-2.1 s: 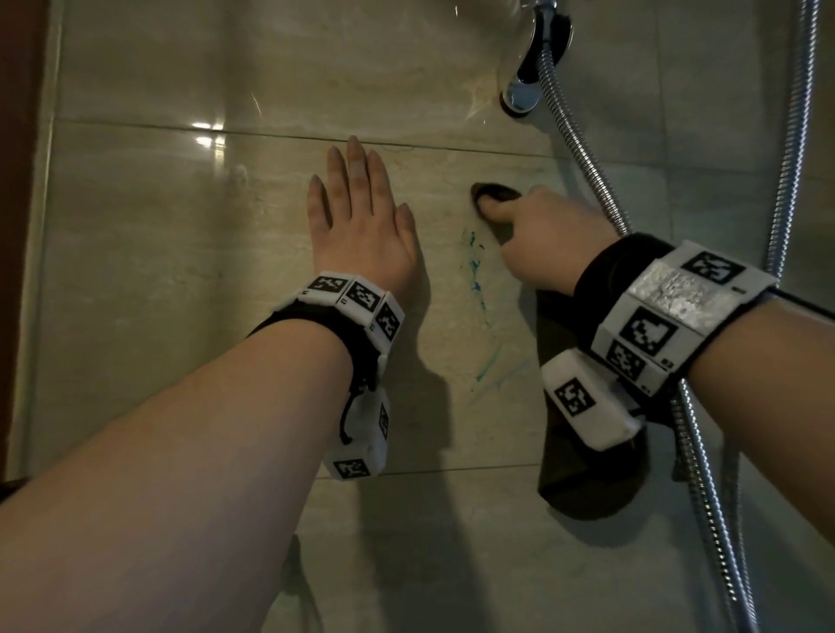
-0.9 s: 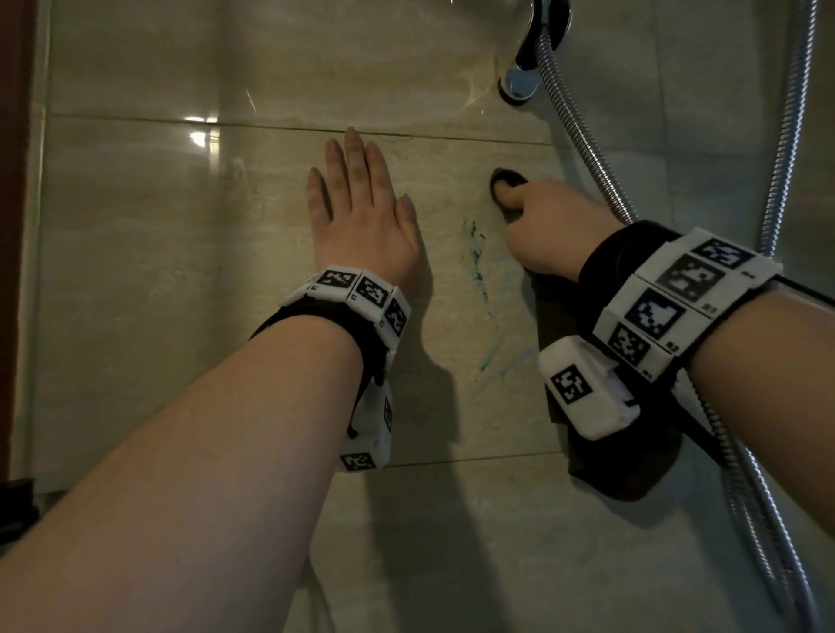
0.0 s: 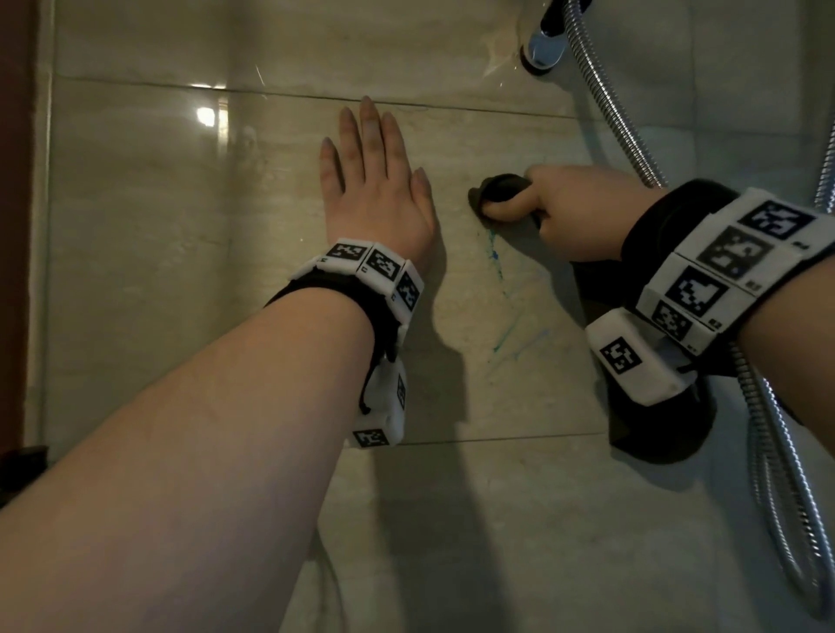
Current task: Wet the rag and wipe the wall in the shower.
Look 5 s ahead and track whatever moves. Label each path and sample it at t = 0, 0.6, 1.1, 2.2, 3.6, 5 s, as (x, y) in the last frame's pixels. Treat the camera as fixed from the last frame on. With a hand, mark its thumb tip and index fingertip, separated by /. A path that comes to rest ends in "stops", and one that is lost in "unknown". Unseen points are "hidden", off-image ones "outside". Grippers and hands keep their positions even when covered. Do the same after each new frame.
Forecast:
dark olive rag: (607, 313) (658, 443) (594, 347) (564, 419) (550, 463) (546, 539)
left hand: (417, 167)/(381, 109) (416, 215)/(394, 157) (416, 216)/(395, 153) (417, 220)/(393, 158) (417, 255)/(394, 191) (423, 278)/(397, 214)
right hand: (538, 214)/(470, 212) (545, 329)/(524, 338) (530, 238)/(487, 192) (508, 284)/(503, 229) (486, 316)/(473, 271) (482, 397)/(459, 353)

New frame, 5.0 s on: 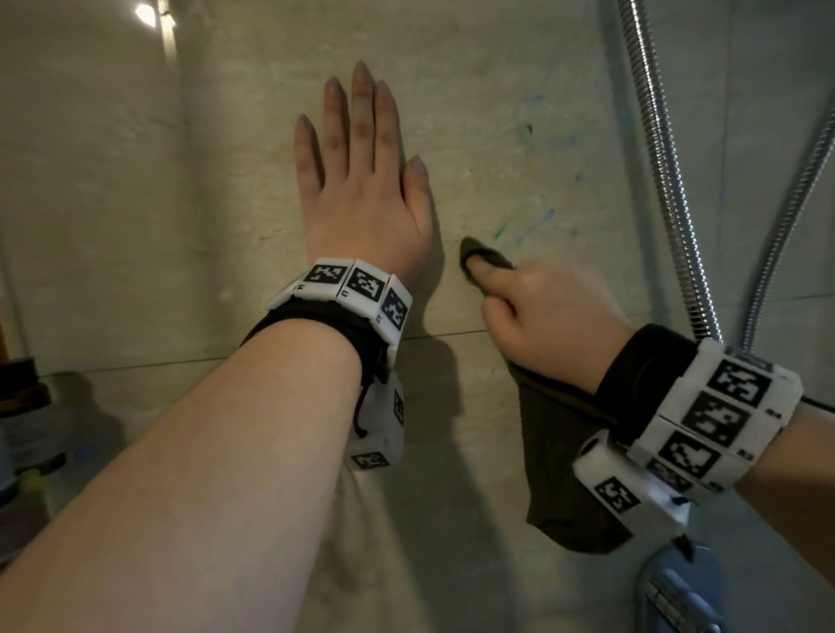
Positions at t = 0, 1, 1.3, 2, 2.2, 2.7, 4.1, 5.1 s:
dark olive rag: (551, 415) (567, 396) (574, 409) (572, 409) (573, 395) (562, 443) (553, 446) (551, 428)
right hand: (484, 283)/(458, 245) (549, 256)/(522, 219) (534, 282)/(506, 254) (547, 260)/(529, 216) (558, 257)/(568, 198) (498, 319)/(469, 278) (489, 316)/(458, 279) (512, 287)/(481, 250)

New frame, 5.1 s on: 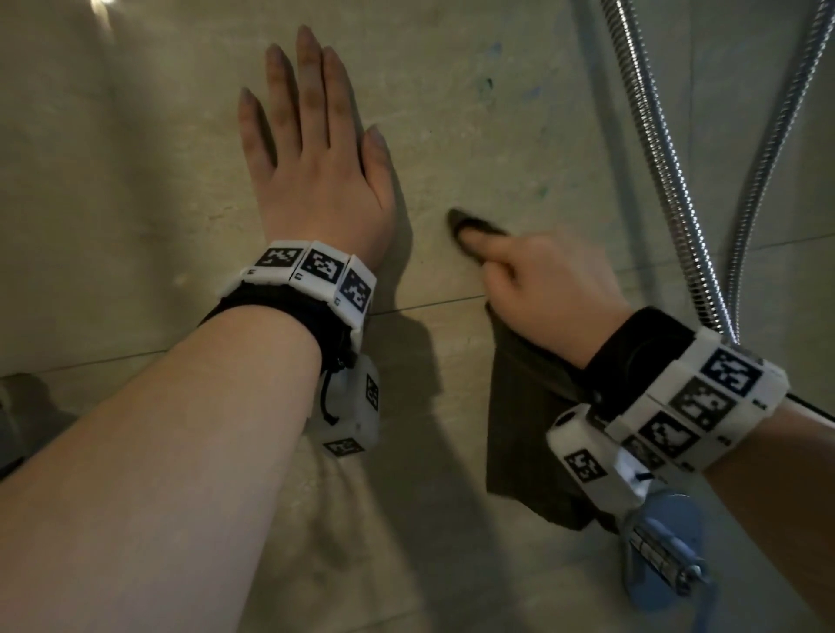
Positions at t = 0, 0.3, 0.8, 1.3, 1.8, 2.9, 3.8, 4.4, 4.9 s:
dark olive rag: (527, 392) (539, 383) (547, 377) (562, 343) (560, 342) (557, 297) (493, 268) (582, 265) (562, 287)
left hand: (373, 127)/(323, 45) (373, 128)/(321, 46) (374, 125)/(323, 43) (371, 129)/(320, 46) (375, 129)/(324, 48) (483, 73)/(521, 73) (436, 57)/(457, 80) (465, 64)/(460, 106) (395, 41)/outside
right hand: (481, 252)/(448, 216) (517, 245)/(508, 195) (516, 236)/(488, 199) (538, 193)/(509, 158) (552, 185)/(524, 144) (536, 97)/(515, 106) (539, 152)/(500, 167) (581, 78)/(575, 79) (503, 169)/(457, 98)

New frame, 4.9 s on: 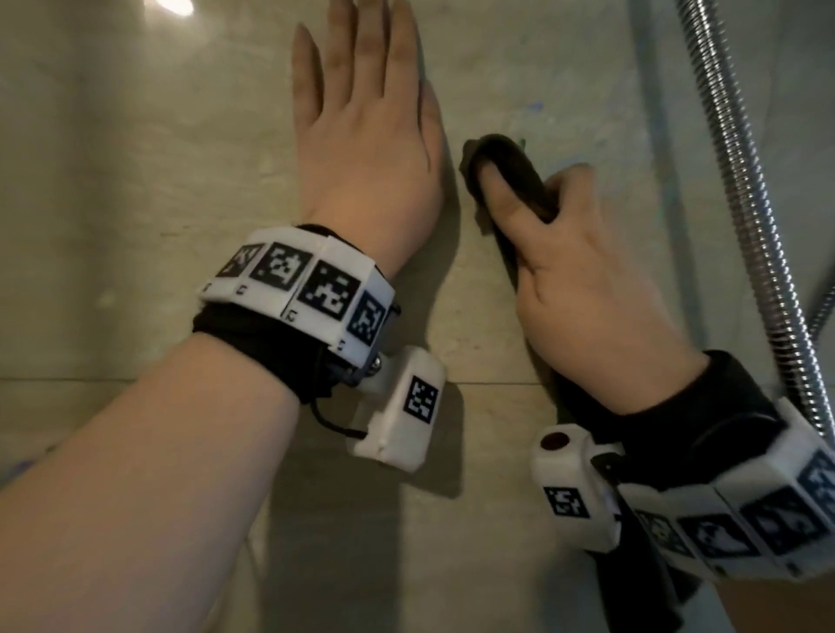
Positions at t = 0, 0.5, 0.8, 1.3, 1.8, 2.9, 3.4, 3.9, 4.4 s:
dark olive rag: (571, 398) (579, 387) (596, 372) (570, 414) (631, 415) (538, 419) (535, 349) (568, 367) (587, 371)
left hand: (420, 81)/outside (423, 83)/outside (423, 85)/outside (427, 87)/outside (427, 89)/outside (412, 92)/outside (408, 95)/outside (407, 98)/(401, 1) (408, 102)/(397, 0)
right hand: (523, 243)/(482, 154) (565, 230)/(569, 133) (575, 169)/(592, 123) (546, 255)/(518, 159) (636, 231)/(637, 133) (488, 215)/(445, 99) (523, 178)/(499, 80) (575, 133)/(545, 34) (577, 138)/(551, 38)

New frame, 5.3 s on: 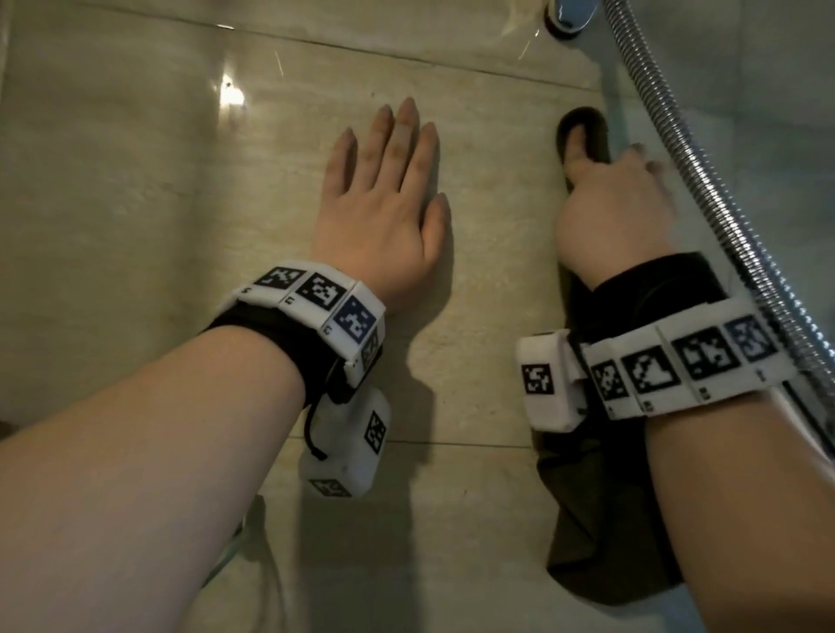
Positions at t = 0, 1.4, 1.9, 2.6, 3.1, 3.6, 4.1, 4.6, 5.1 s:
dark olive rag: (594, 424) (649, 368) (583, 450) (611, 464) (621, 473) (605, 469) (636, 568) outside outside
left hand: (441, 192)/(425, 117) (442, 191)/(428, 116) (442, 193)/(425, 118) (437, 191)/(422, 116) (437, 193)/(424, 119) (442, 193)/(421, 120) (486, 225)/(429, 158) (486, 315)/(461, 243) (499, 443)/(485, 351)
right hand: (588, 196)/(574, 122) (631, 172)/(647, 123) (609, 211)/(603, 126) (586, 242)/(569, 166) (613, 241)/(608, 179) (591, 287)/(566, 210) (652, 361)/(667, 282) (579, 499)/(560, 400) (612, 481)/(578, 384)

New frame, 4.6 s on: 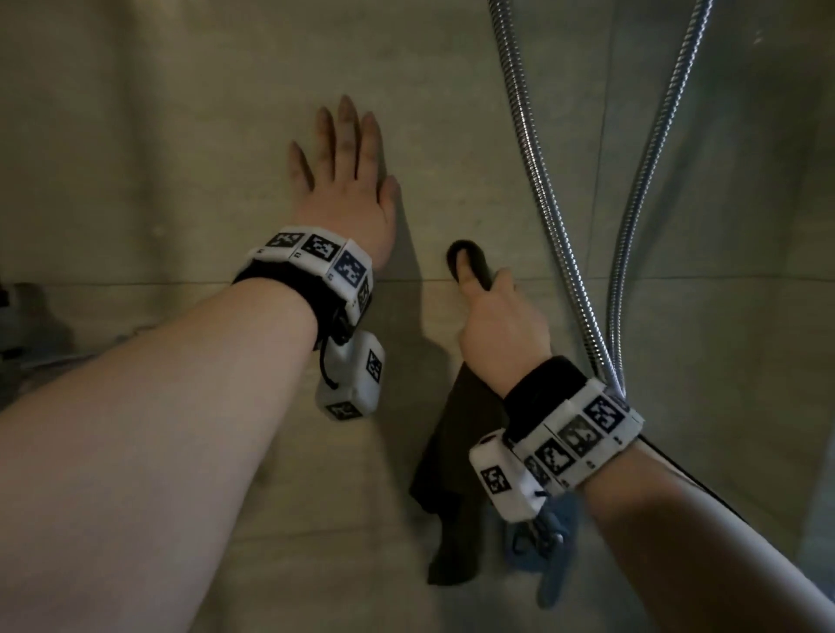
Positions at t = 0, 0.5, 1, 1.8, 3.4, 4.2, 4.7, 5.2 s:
dark olive rag: (463, 418) (489, 419) (518, 414) (535, 411) (459, 409) (785, 598) (681, 342) (634, 236)
left hand: (390, 176)/(365, 113) (395, 267)/(387, 204) (423, 239)/(404, 161) (423, 222)/(407, 169) (421, 230)/(406, 173) (510, 209)/(472, 140) (548, 110)/(542, 35) outside
right hand: (471, 315)/(459, 245) (494, 299)/(472, 231) (531, 293)/(539, 219) (564, 297)/(562, 252) (462, 301)/(458, 252) (726, 397)/(667, 358) (702, 207)/(716, 125) (629, 110)/(619, 37)

